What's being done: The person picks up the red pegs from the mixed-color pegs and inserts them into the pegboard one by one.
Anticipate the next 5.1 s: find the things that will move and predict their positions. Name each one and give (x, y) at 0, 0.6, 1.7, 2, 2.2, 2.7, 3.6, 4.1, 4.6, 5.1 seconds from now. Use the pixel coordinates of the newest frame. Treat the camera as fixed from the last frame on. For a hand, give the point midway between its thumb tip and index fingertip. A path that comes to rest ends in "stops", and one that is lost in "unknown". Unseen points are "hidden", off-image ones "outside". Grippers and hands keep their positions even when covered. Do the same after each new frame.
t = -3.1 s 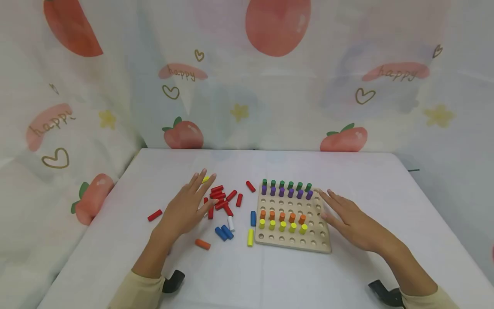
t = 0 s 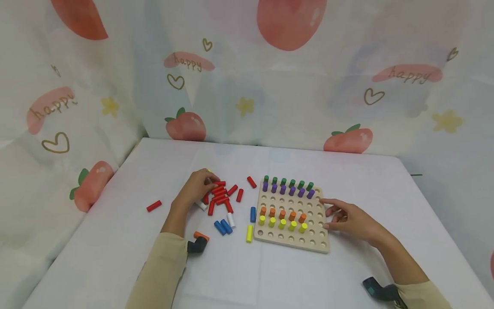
red peg: (219, 184) (218, 179) (222, 169) (231, 171) (236, 173) (247, 175) (264, 191) stops
left hand: (228, 183) (226, 180) (232, 171) (242, 174) (247, 175) (258, 177) (274, 193) stops

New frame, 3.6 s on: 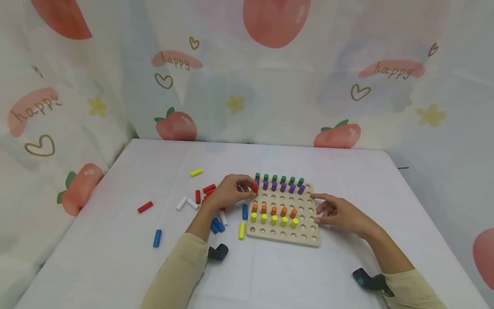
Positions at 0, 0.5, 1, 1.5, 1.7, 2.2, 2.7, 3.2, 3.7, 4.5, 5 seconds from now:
left hand: (265, 190) (266, 192) (266, 192) (266, 193) (266, 194) (266, 193) (265, 191) (254, 184) (243, 180) (226, 178) (222, 180)

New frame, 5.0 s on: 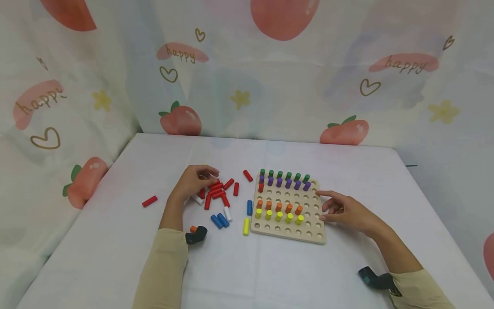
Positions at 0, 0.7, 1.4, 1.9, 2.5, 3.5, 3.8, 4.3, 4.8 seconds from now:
red peg: (215, 184) (215, 181) (214, 179) (215, 178) (214, 171) (214, 168) (216, 167) (221, 167) (228, 169)
orange peg: (195, 229) (195, 229) (195, 229) (202, 219) (205, 212) stops
left hand: (227, 176) (226, 176) (226, 179) (226, 178) (225, 171) (225, 168) (227, 168) (232, 168) (238, 169)

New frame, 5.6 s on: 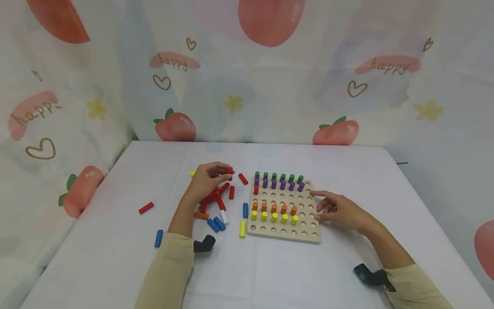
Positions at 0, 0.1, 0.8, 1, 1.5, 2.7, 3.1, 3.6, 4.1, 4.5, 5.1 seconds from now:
red peg: (230, 173) (231, 173) (248, 179) (251, 178) (258, 180) (265, 187) stops
left hand: (241, 172) (242, 172) (258, 179) (261, 178) (268, 180) (276, 188) stops

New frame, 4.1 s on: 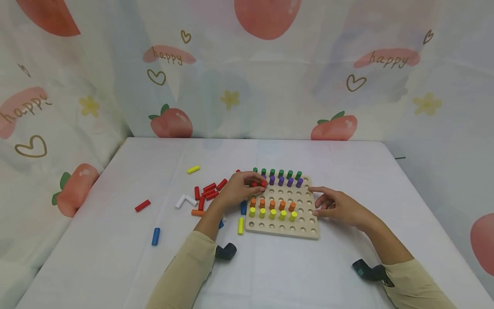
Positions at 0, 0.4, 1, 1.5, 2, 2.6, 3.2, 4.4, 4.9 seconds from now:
left hand: (274, 186) (274, 185) (274, 186) (274, 186) (274, 186) (270, 184) (260, 179) (239, 175) (231, 177)

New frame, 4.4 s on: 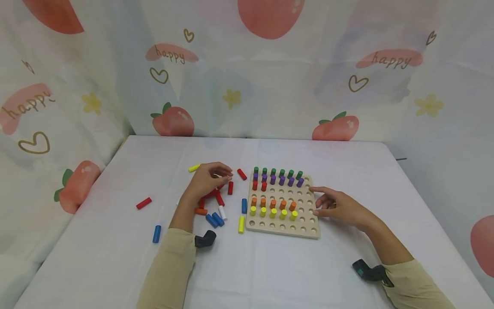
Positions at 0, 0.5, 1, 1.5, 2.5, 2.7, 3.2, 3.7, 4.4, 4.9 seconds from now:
red peg: (223, 183) (223, 183) (223, 183) (224, 181) (224, 175) (223, 174) (222, 171) (226, 171) (238, 171) (245, 171)
left hand: (241, 174) (232, 176) (233, 178) (235, 179) (235, 177) (234, 175) (233, 171) (237, 170) (248, 171) (256, 170)

